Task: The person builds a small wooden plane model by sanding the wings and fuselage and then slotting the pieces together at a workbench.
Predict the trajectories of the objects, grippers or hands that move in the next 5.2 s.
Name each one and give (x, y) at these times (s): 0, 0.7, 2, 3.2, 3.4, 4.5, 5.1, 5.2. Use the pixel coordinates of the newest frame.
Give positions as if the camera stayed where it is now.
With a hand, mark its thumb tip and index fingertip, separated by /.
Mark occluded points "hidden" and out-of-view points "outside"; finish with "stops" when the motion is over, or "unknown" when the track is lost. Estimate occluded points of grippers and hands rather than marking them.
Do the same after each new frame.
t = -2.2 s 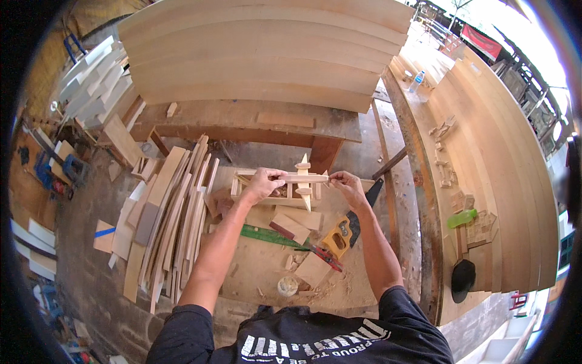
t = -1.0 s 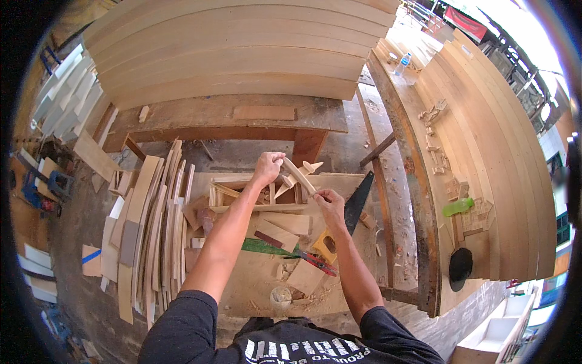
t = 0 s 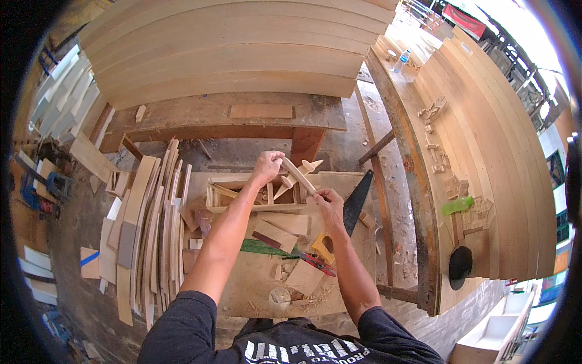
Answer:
left hand: (280, 160)/(283, 155) (280, 162)/(282, 156) (265, 161)/(266, 152) (210, 248)/(209, 246) (229, 269)/(225, 264) (230, 263)/(217, 239) stops
right hand: (316, 195)/(316, 195) (316, 196)/(317, 195) (321, 193)/(319, 192) (305, 311)/(304, 307) (294, 328)/(294, 326) (258, 190)/(260, 192) stops

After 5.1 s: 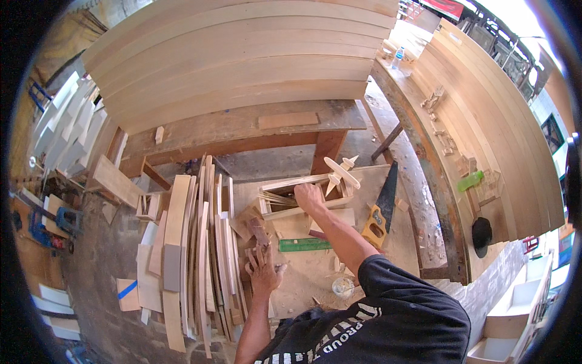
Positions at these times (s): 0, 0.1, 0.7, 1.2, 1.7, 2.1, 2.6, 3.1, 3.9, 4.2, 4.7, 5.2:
right hand: (299, 194)/(301, 195) (300, 194)/(301, 195) (318, 179)/(317, 173) (332, 162)/(332, 156) (331, 162)/(333, 153) (345, 157)/(346, 150) (355, 180)/(357, 176) (336, 180)/(334, 175) (310, 194)/(312, 193) (311, 192)/(313, 192) (308, 190)/(311, 191) (308, 186)/(310, 187)

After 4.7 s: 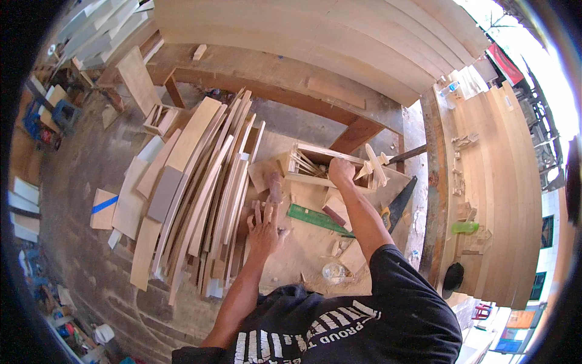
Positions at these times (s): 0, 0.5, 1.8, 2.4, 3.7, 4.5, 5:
left hand: (287, 231)/(276, 202) (271, 216)/(258, 195) (241, 252)/(241, 244) (273, 233)/(272, 228) (309, 230)/(313, 227) (287, 238)/(288, 234) (276, 241)/(276, 237)
right hand: (334, 166)/(335, 168) (337, 163)/(337, 164) (335, 165)/(338, 164) (327, 171)/(331, 170) (319, 236)/(316, 230) (370, 167)/(370, 166) (366, 165)/(366, 164)

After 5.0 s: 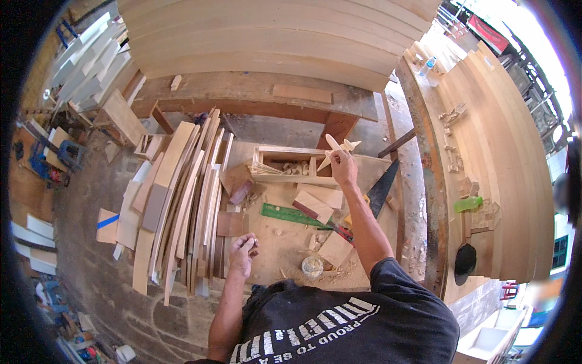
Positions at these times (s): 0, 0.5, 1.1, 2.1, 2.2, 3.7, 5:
left hand: (252, 240)/(252, 236) (248, 240)/(248, 236) (245, 242)/(246, 239) (255, 239)/(258, 238) (256, 238)/(259, 237) (275, 224)/(275, 222) (230, 206)/(230, 202)
right hand: (332, 155)/(333, 155) (335, 157)/(337, 154) (332, 156)/(334, 155) (282, 221)/(285, 220) (281, 222)/(284, 221) unknown

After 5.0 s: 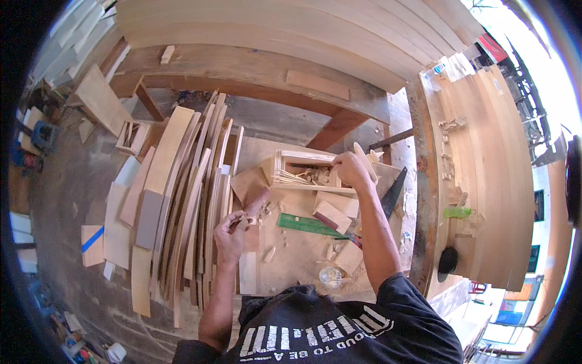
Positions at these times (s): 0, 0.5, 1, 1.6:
left hand: (245, 218)/(244, 212) (238, 213)/(238, 208) (249, 237)/(248, 229) (253, 245)/(251, 238)
right hand: (336, 167)/(333, 165) (325, 176)/(325, 173) (321, 170)/(321, 169) (311, 169)/(311, 168)

